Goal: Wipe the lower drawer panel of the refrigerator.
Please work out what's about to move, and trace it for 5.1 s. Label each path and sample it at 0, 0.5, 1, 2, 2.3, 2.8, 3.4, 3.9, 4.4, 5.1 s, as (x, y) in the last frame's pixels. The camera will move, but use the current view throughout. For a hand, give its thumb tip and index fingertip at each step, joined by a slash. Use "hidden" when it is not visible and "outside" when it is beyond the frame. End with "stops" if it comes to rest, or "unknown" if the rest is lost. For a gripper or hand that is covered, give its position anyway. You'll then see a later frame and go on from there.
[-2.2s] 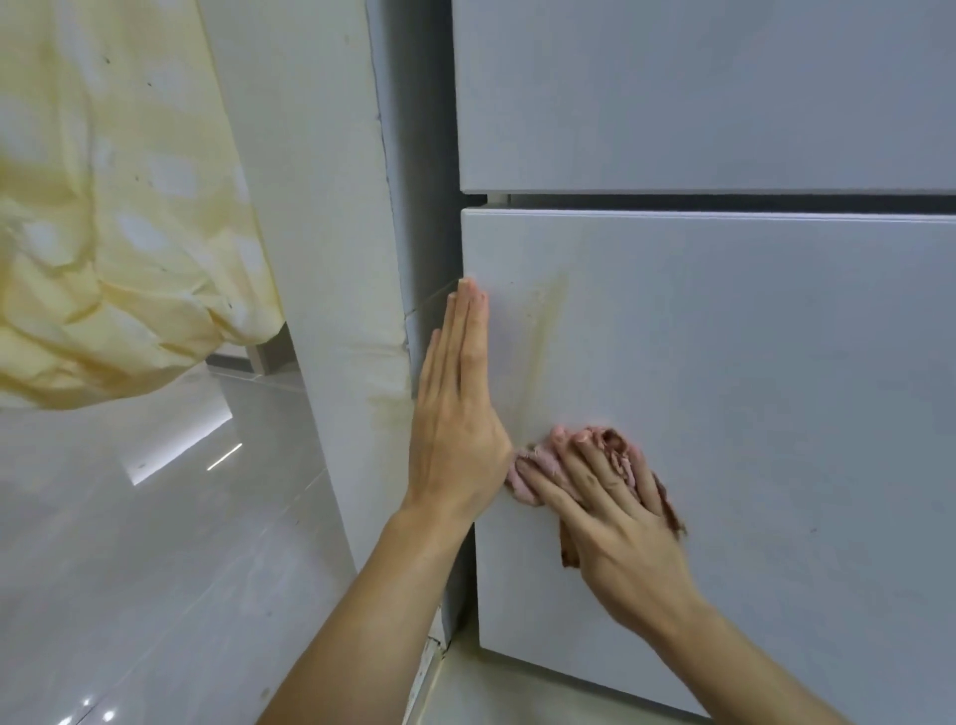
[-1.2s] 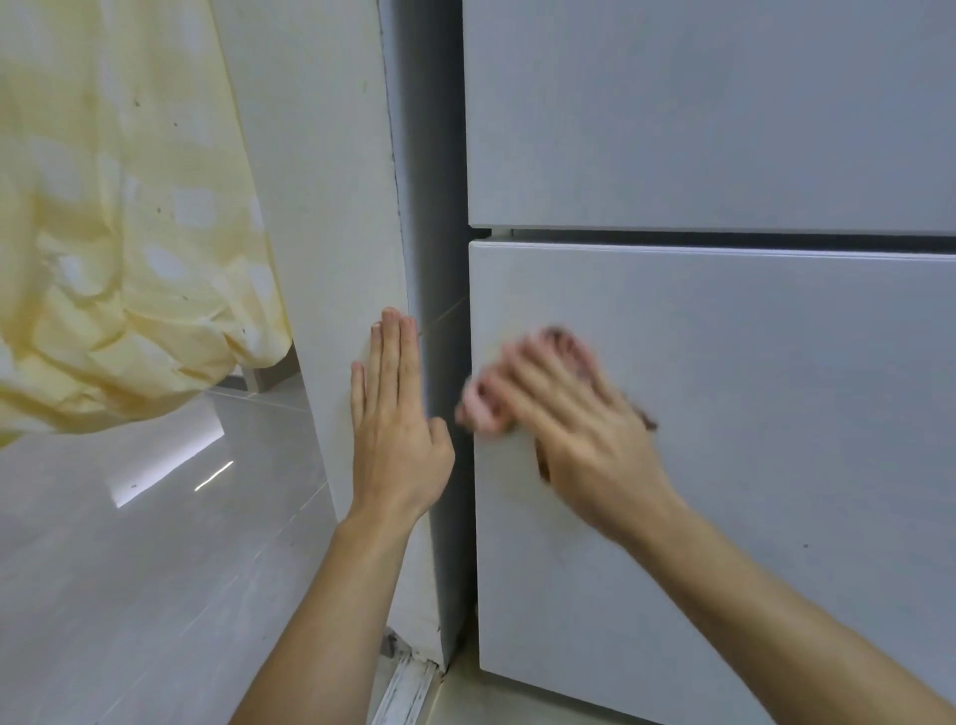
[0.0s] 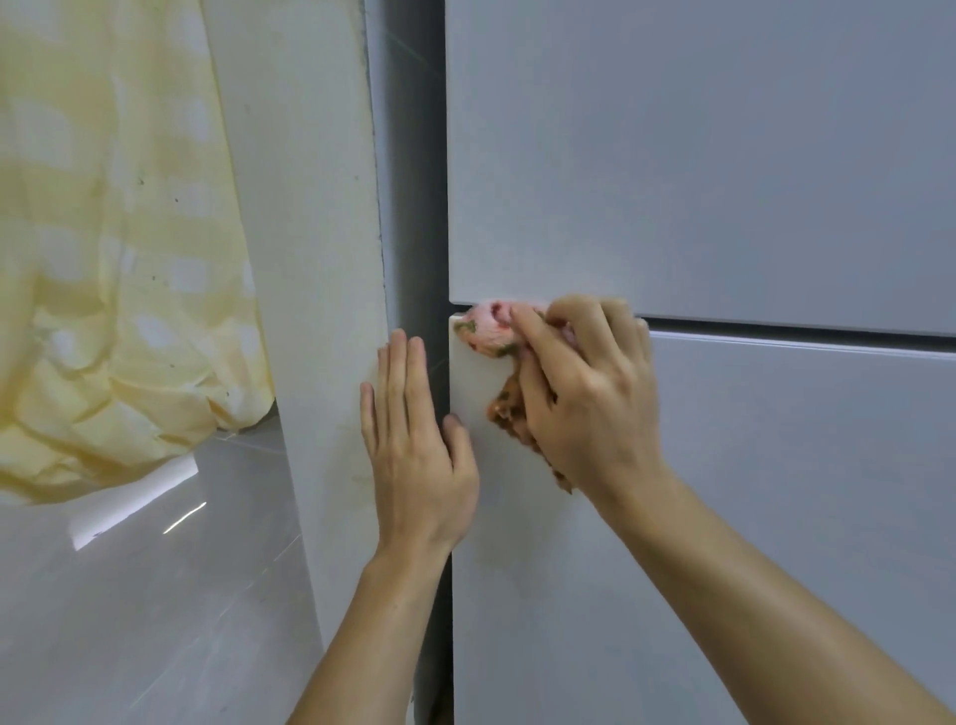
pink floral cleaning cloth: (515, 366) (542, 368) (803, 381) (920, 583) outside (888, 664) (804, 577) (904, 492) (853, 699) outside
left hand: (442, 418)/(405, 340) (484, 417)/(432, 351) (557, 430)/(501, 354) (725, 464)/(692, 373) (732, 465)/(696, 371) (734, 464)/(676, 378) (729, 465)/(695, 379) (711, 467)/(684, 382) (762, 513)/(788, 433) (764, 512)/(787, 431)
right hand: (548, 334)/(538, 304) (559, 360)/(552, 316) (848, 360)/(831, 334) (928, 584)/(926, 548) outside (855, 679)/(858, 627) (762, 599)/(799, 546) (913, 507)/outside (839, 711)/(851, 660) outside

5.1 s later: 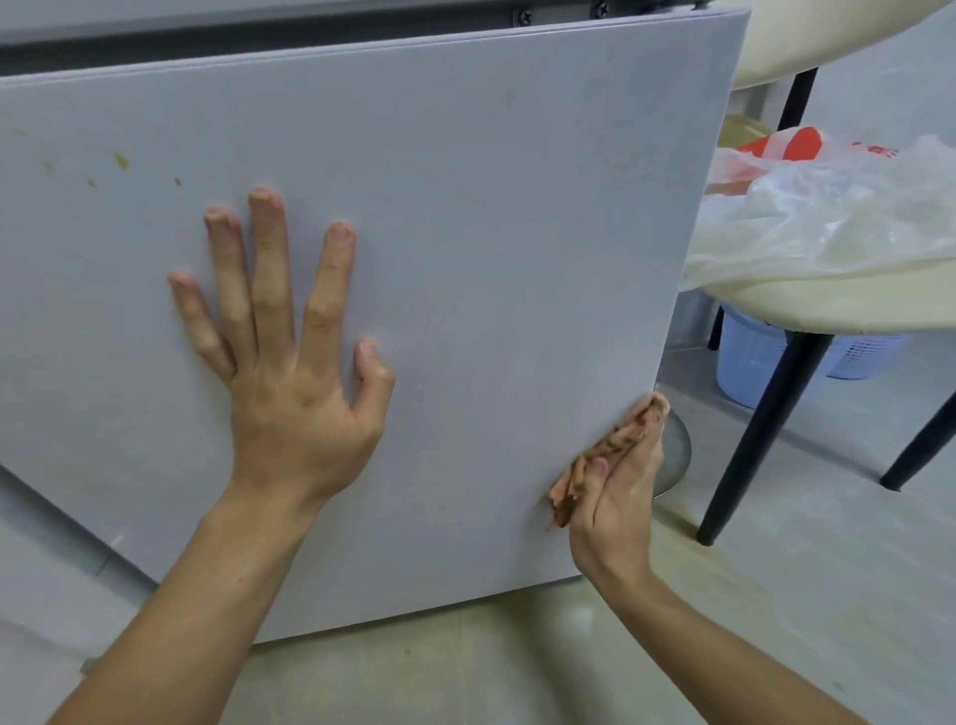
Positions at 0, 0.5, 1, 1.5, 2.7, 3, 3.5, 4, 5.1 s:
pink floral cleaning cloth: (605, 456) (521, 397) (410, 267) (385, 479) (211, 153) (222, 355) (144, 123) (174, 293) outside
left hand: (357, 326)/(321, 216) (355, 334)/(318, 233) (199, 349)/(162, 255) (193, 354)/(129, 253) (74, 366)/outside (54, 358)/outside (57, 361)/outside (114, 406)/outside (51, 464)/outside
right hand: (603, 453)/(662, 406) (506, 426)/(498, 371) (394, 282)/(422, 193) (413, 501)/(331, 469) (235, 202)/(163, 85) (278, 383)/(160, 336) (184, 176)/(84, 54) (224, 313)/(107, 252) outside

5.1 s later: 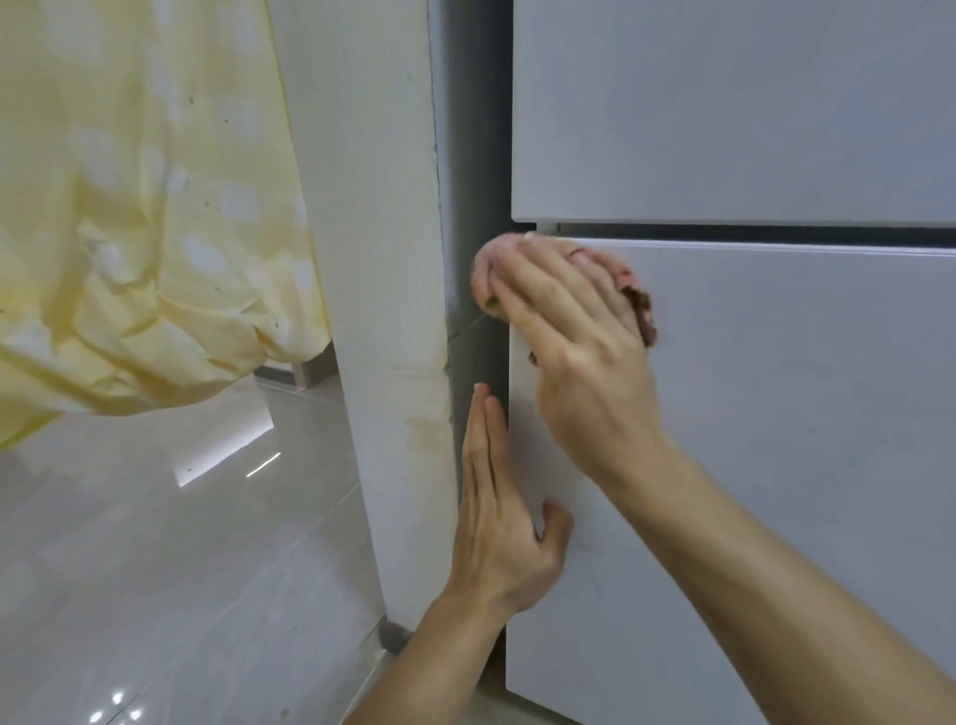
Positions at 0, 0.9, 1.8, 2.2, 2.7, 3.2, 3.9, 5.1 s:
pink floral cleaning cloth: (556, 284) (603, 376) (722, 481) (776, 596) (761, 708) outside (874, 659) (886, 645)
left hand: (556, 485)/(485, 399) (483, 463)/(460, 367) (570, 478)/(536, 405) (631, 508)/(597, 427) (683, 511)/(645, 425) (718, 543)/(715, 450) (865, 629)/(858, 589) (812, 550)/(798, 528)
right hand: (562, 317)/(513, 270) (632, 388)/(609, 350) (779, 485)/(766, 452) (837, 582)/(812, 552) (806, 692)/(776, 673) outside (932, 720)/(889, 578) (922, 616)/(944, 614)

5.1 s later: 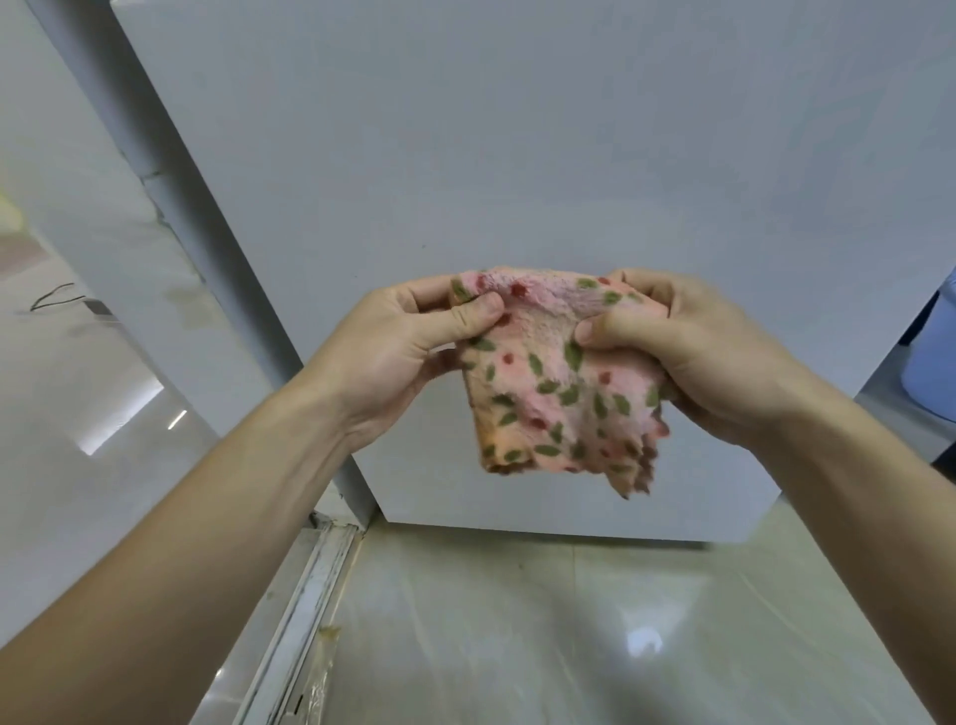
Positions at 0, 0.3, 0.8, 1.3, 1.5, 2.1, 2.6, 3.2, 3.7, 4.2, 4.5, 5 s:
pink floral cleaning cloth: (560, 374) (617, 286) (542, 261) (384, 91) (335, 226) (286, 145) (406, 462) (375, 404) (456, 295) (526, 465) (530, 353) (635, 211)
left hand: (497, 310)/(508, 299) (392, 261)/(417, 269) (273, 279)/(265, 246) (219, 267)/(143, 202) (213, 282)/(150, 213) (207, 303)/(143, 250) (228, 329)/(178, 279) (224, 324)/(171, 268) (313, 342)/(263, 277) (355, 332)/(304, 269) (407, 341)/(355, 269) (451, 339)/(420, 243)
right hand: (581, 341)/(599, 335) (681, 181)/(596, 221) (494, 307)/(471, 261) (324, 142)/(315, 31) (311, 265)/(260, 197) (240, 178)/(229, 84) (428, 477)/(355, 469) (392, 431)/(325, 407) (477, 315)/(416, 265) (537, 491)/(480, 476) (551, 364)/(487, 335) (639, 241)/(585, 192)

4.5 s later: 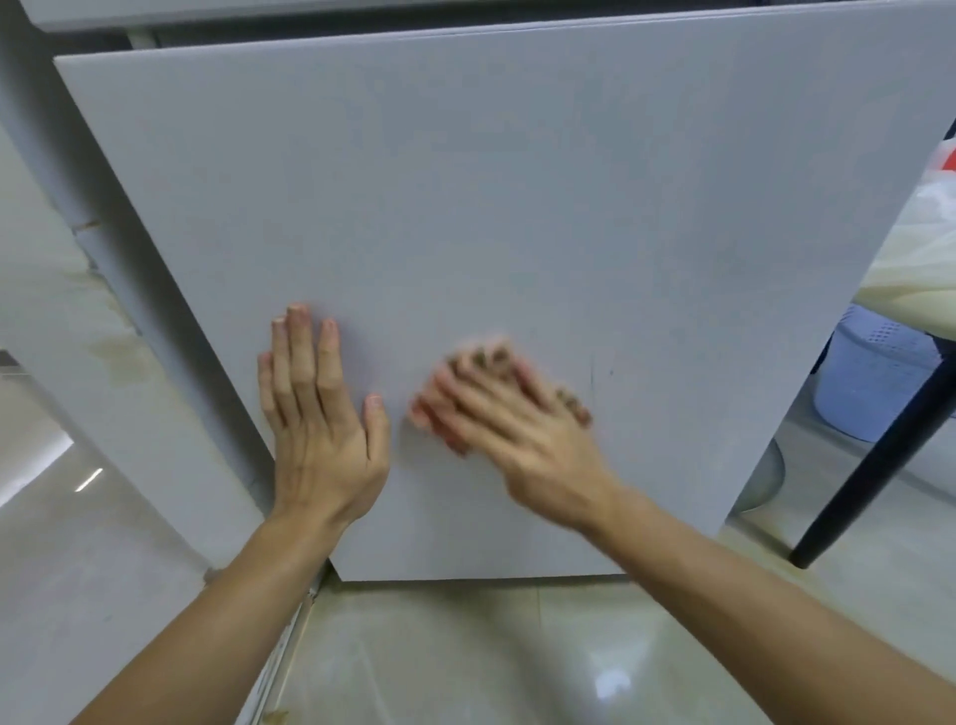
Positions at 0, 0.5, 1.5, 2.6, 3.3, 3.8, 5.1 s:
pink floral cleaning cloth: (490, 396) (581, 263) (729, 280) (727, 389) (693, 535) (744, 353) (488, 591)
left hand: (365, 388)/(311, 317) (411, 385)/(378, 293) (503, 410)/(519, 307) (544, 412)/(581, 314) (543, 410)/(584, 314) (577, 436)/(584, 356) (474, 526)/(441, 478)
right hand: (511, 406)/(447, 380) (587, 290)/(536, 246) (719, 316)/(686, 264) (718, 413)/(697, 365) (681, 558)/(641, 556) (728, 374)/(748, 315) (508, 594)/(502, 565)

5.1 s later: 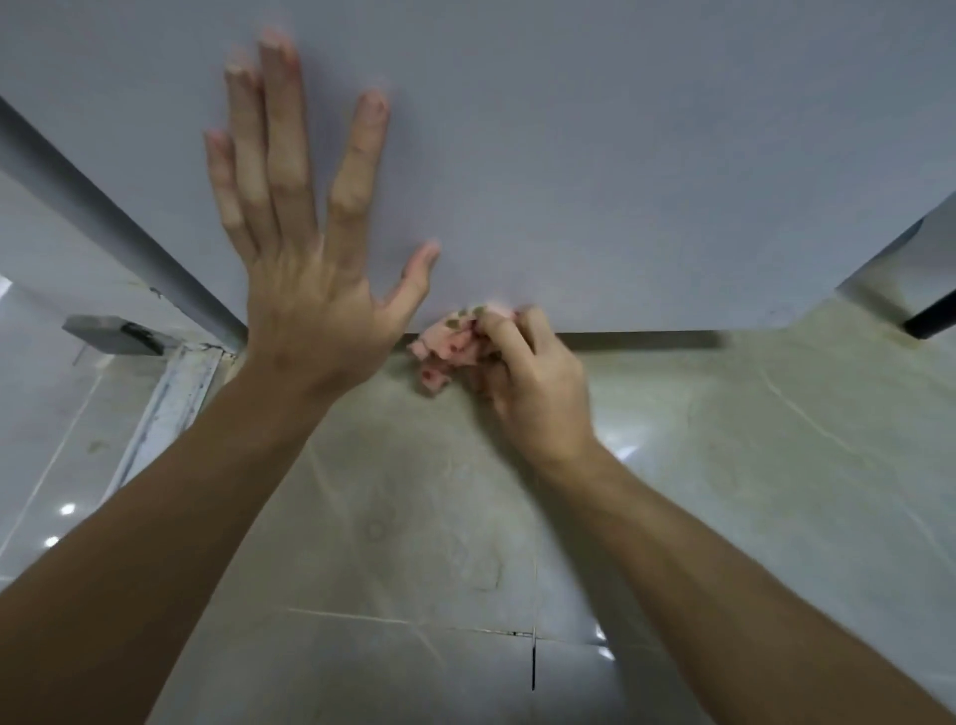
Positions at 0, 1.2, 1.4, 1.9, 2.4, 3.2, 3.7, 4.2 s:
pink floral cleaning cloth: (463, 348) (323, 269) (206, 304) outside (87, 268) hidden hidden outside
left hand: (434, 232)/(353, 103) (166, 283)/(5, 155) (157, 263)/outside (11, 197)/outside outside unknown
right hand: (493, 353)/(486, 315) (336, 290)/(343, 242) (245, 323)/(219, 279) (15, 12)/outside (142, 258)/(68, 205) unknown

